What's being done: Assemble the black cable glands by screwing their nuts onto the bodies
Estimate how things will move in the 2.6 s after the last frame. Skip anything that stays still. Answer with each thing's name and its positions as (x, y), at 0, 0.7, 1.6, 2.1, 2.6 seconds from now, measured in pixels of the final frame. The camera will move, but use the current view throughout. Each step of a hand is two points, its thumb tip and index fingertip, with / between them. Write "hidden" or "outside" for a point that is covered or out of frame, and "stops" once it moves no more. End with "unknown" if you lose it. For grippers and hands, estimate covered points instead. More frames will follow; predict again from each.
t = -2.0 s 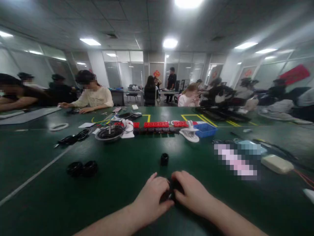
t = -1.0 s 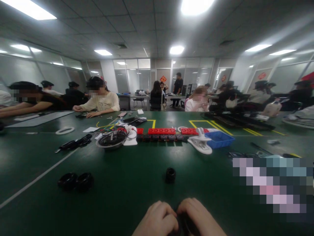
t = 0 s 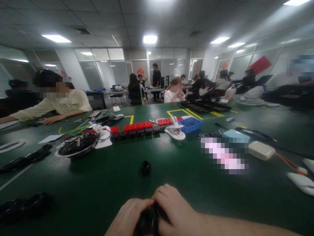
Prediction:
black cable gland: (146, 223) outside outside outside outside
right hand: (159, 221)/(153, 211) (163, 219)/(153, 210) (161, 219)/(151, 209) (158, 220)/(151, 207) (155, 223)/(149, 201)

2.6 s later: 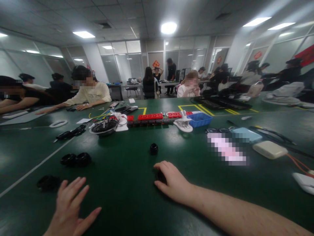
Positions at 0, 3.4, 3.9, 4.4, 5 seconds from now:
black cable gland body: (161, 176) (164, 171) (164, 170) (164, 169) hidden
right hand: (157, 183)/(154, 169) (163, 175)/(156, 163) (163, 175)/(156, 164) (163, 176)/(156, 162) (164, 177)/(156, 166)

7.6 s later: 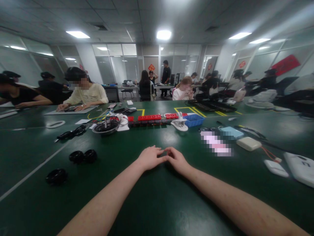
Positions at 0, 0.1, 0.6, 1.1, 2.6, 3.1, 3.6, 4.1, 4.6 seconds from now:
left hand: (169, 157)/(166, 151) (169, 160)/(165, 153) (169, 174)/(164, 162) (171, 189)/(166, 170) (169, 193)/(171, 180) (166, 189)/(170, 174) (163, 183)/(158, 157) (159, 182)/(162, 167) (159, 178)/(163, 170)
right hand: (168, 157)/(165, 152) (168, 157)/(165, 153) (168, 158)/(164, 152) (164, 157)/(164, 154) (166, 164)/(161, 159) (160, 184)/(154, 179) unknown

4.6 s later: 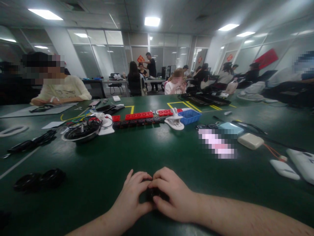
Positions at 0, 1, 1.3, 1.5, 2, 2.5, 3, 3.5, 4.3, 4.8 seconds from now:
left hand: (153, 202)/(157, 189) (158, 208)/(154, 192) (155, 204)/(154, 192) (153, 204)/(154, 192) (152, 204)/(154, 193) (156, 207)/(157, 192) (154, 205)/(156, 192) (152, 204)/(158, 189) (155, 210)/(158, 191) (155, 210)/(158, 192)
right hand: (156, 198)/(148, 190) (157, 194)/(159, 191) (154, 220)/(154, 190) (148, 215)/(153, 190) (150, 205)/(151, 191) (150, 211)/(151, 191) (155, 204)/(149, 191) (156, 213)/(148, 204) (161, 195)/(161, 198) (159, 207)/(155, 191)

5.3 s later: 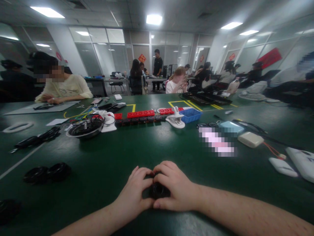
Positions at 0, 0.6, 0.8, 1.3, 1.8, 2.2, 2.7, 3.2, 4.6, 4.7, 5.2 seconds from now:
black domed gland nut: (159, 189) (159, 193) (159, 193) (157, 189) (158, 189) (158, 189) (156, 192) (152, 195) (157, 188) (156, 189) (155, 190)
right hand: (153, 210)/(155, 186) (160, 205)/(146, 186) (161, 205)/(145, 185) (156, 201)/(150, 181) (157, 200)/(152, 184) (157, 200)/(153, 185) (159, 200)/(151, 186) (159, 201)/(148, 188) (164, 197)/(162, 199) (164, 193)/(162, 195) (163, 190)/(160, 185)

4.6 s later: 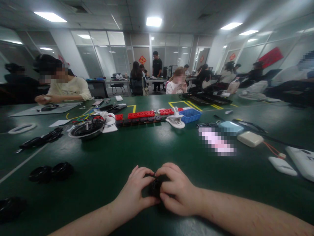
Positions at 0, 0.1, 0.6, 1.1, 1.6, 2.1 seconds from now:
black domed gland nut: (156, 186) (155, 187) (155, 188) (156, 189) (155, 192) (156, 193)
right hand: (163, 195)/(161, 196) (163, 191)/(161, 193) (162, 187)/(160, 183) (157, 197)/(153, 181) (154, 204)/(148, 183) (159, 200)/(146, 185)

